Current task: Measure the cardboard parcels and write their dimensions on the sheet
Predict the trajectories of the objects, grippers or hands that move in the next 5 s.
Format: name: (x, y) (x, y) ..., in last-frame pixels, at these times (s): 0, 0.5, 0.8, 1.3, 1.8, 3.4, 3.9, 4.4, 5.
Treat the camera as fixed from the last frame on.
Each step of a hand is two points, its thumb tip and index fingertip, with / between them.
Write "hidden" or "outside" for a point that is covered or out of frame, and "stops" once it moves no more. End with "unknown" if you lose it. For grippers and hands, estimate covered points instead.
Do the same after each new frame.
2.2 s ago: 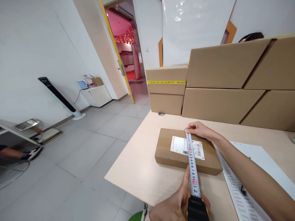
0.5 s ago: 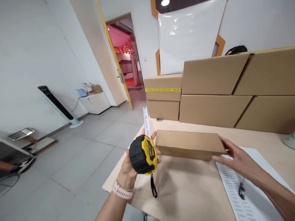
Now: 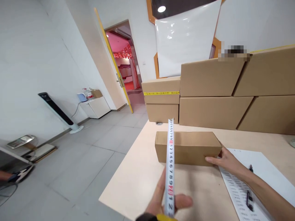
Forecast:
yellow and black tape measure: (157, 217) (191, 220) outside outside outside outside (183, 214) (183, 204) (181, 205)
right hand: (205, 155)/(206, 138) (205, 155)/(205, 138) (220, 158)/(211, 136) (194, 128)/(189, 131) (192, 129)/(189, 134) (244, 198)/(243, 194) unknown

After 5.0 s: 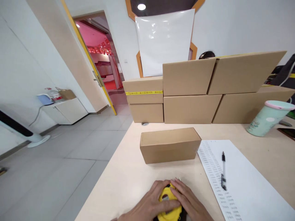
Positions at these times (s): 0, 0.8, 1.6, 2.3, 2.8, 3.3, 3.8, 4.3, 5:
small cardboard parcel with shipping label: (170, 145) (167, 142) (165, 143) stops
black and clear pen: (224, 171) (224, 171) (228, 165) (263, 175) (258, 172) stops
left hand: outside/(182, 202) (142, 140)/(142, 135) outside outside/(231, 189) outside/(231, 189) outside/(231, 189) stops
right hand: outside/(170, 190) (191, 143)/(187, 137) (223, 156)/(220, 156) (227, 165)/(228, 169) (224, 166)/(238, 177) (224, 167)/(237, 177) (225, 168)/(238, 177) stops

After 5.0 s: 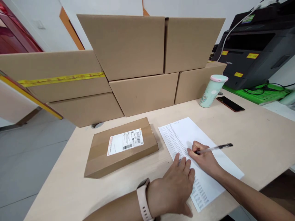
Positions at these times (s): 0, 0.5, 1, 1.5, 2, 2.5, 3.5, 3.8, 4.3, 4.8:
yellow and black tape measure: outside outside outside outside outside outside outside outside (43, 182) (59, 161)
black and clear pen: (212, 149) (211, 148) (212, 148) (212, 147) (211, 147) (206, 154) (218, 182) stops
right hand: (189, 149)/(198, 154) (190, 149)/(198, 154) (190, 149)/(199, 154) (190, 149)/(199, 153) (190, 149)/(199, 153) (202, 140)/(196, 138) outside (134, 212)/outside (147, 127)/(153, 124) (146, 128)/(152, 125)

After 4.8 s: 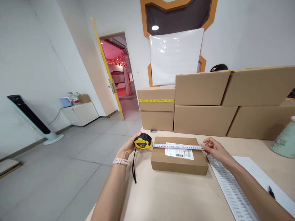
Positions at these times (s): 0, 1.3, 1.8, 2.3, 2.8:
right hand: (200, 144)/(204, 144) (199, 147)/(201, 149) (198, 147)/(201, 150) stops

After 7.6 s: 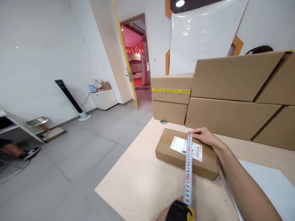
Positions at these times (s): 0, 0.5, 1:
right hand: (189, 135)/(187, 135) (189, 135)/(187, 135) (195, 124)/(191, 121)

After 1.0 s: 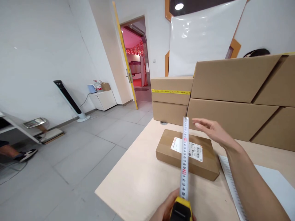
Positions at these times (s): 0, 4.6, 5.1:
yellow and black tape measure: (181, 210) outside (187, 183)
right hand: (195, 125)/(191, 122) (207, 128)/(203, 132) (207, 128)/(202, 132)

